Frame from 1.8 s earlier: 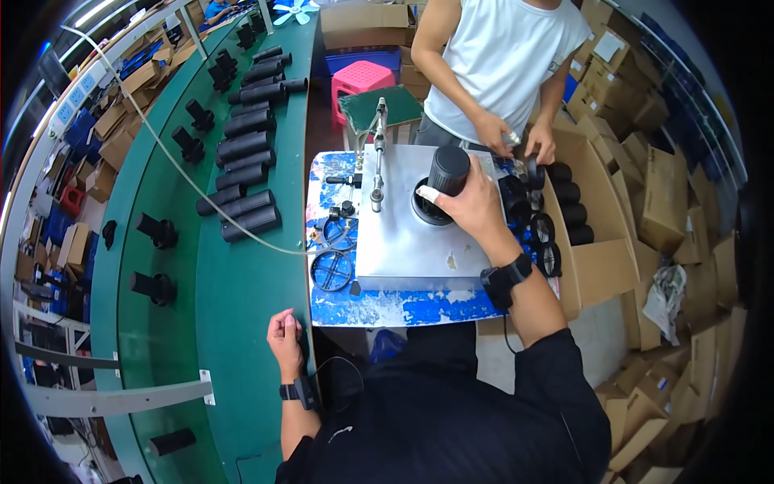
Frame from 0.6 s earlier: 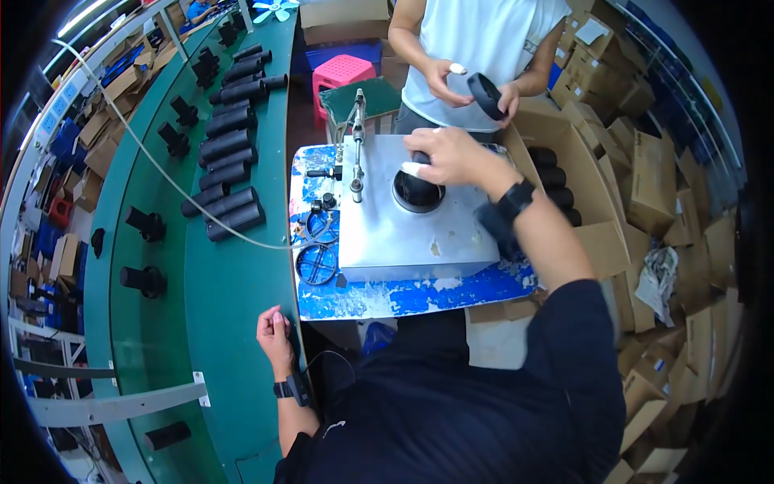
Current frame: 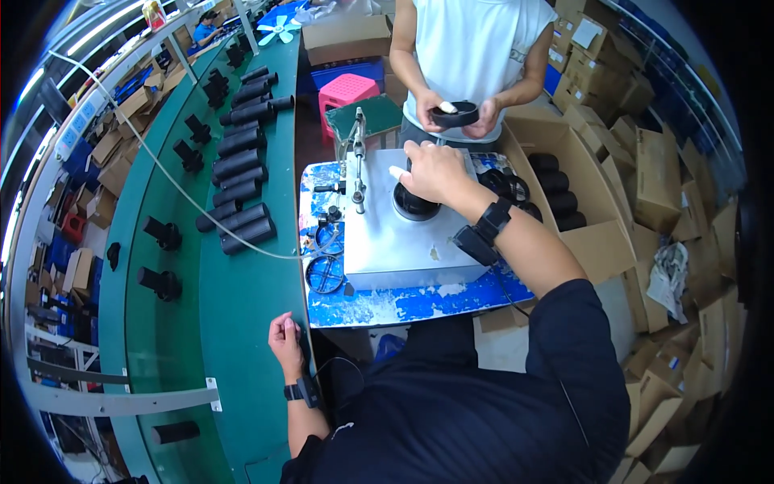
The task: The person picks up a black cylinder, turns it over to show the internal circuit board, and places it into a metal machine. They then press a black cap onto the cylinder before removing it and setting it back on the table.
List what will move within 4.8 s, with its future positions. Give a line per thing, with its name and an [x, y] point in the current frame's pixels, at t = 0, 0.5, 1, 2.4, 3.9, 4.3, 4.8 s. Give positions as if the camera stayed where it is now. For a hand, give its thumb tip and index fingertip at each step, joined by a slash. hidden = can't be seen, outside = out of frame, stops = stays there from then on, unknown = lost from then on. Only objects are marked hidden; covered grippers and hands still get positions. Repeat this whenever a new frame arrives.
black cylinder: [417, 184] [422, 184] [423, 177] [204, 311] [150, 292] stops
black cylinder: [248, 236] [248, 236] [248, 236] [248, 236] [255, 323] [383, 301] [444, 177]
black spoked ring cap: [416, 201] [416, 201] [416, 201] [232, 304] [164, 297] stops
left hand: [288, 319]/[290, 315] [310, 245]/[311, 240] [326, 189]/[320, 184] [231, 306]/[202, 292] [279, 350]/[251, 341] [301, 324]/[293, 314] [290, 327]/[287, 321]
right hand: [397, 170]/[416, 158] [397, 178]/[413, 157] [414, 194]/[431, 172] [343, 290]/[336, 264] [333, 313]/[326, 285] [372, 321]/[374, 277] [439, 182]/[458, 154]

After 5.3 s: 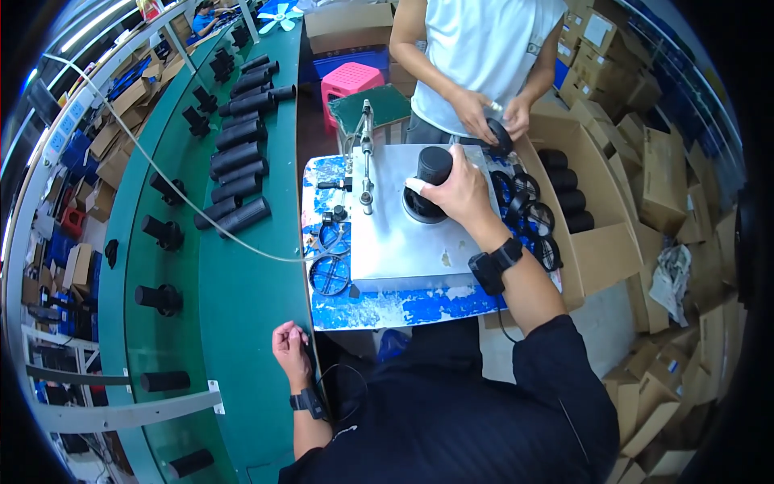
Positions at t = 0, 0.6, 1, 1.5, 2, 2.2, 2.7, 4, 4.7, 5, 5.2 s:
black cylinder: [432, 175] [431, 179] [425, 178] [470, 194] [311, 326] [197, 299] [152, 292] stops
black cylinder: [166, 381] [166, 381] [166, 381] [166, 381] [166, 381] [166, 381] [154, 344] [381, 256] [425, 253] [468, 163] [451, 176]
black spoked ring cap: [426, 202] [426, 202] [426, 202] [386, 178] [303, 290] [211, 296] [166, 297] stops
left hand: [293, 329]/[291, 324] [321, 193]/[319, 186] [322, 188]/[313, 178] [295, 338]/[276, 317] [333, 351]/[310, 338] [210, 298]/[176, 289] [150, 313]/[132, 307] [287, 345]/[292, 341] [287, 342]/[289, 339] [287, 331]/[289, 327] [286, 334]/[287, 330]
right hand: [416, 183]/[449, 152] [421, 193]/[444, 160] [416, 194]/[435, 165] [445, 203]/[466, 151] [326, 335]/[314, 318] [376, 281]/[375, 258] [387, 268]/[387, 256] [375, 276]/[369, 243] [413, 255]/[413, 214] [471, 165]/[480, 143] [443, 180]/[462, 158]

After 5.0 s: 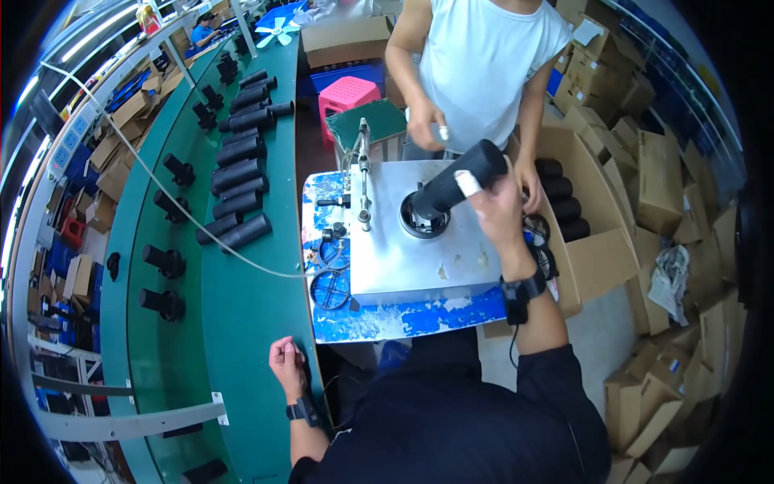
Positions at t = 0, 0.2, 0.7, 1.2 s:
black cylinder: [457, 181] [442, 193] [426, 196] [427, 200]
right hand: [462, 181]/[472, 158] [436, 195]/[454, 173] [409, 204]/[444, 174] [418, 218]/[429, 179]

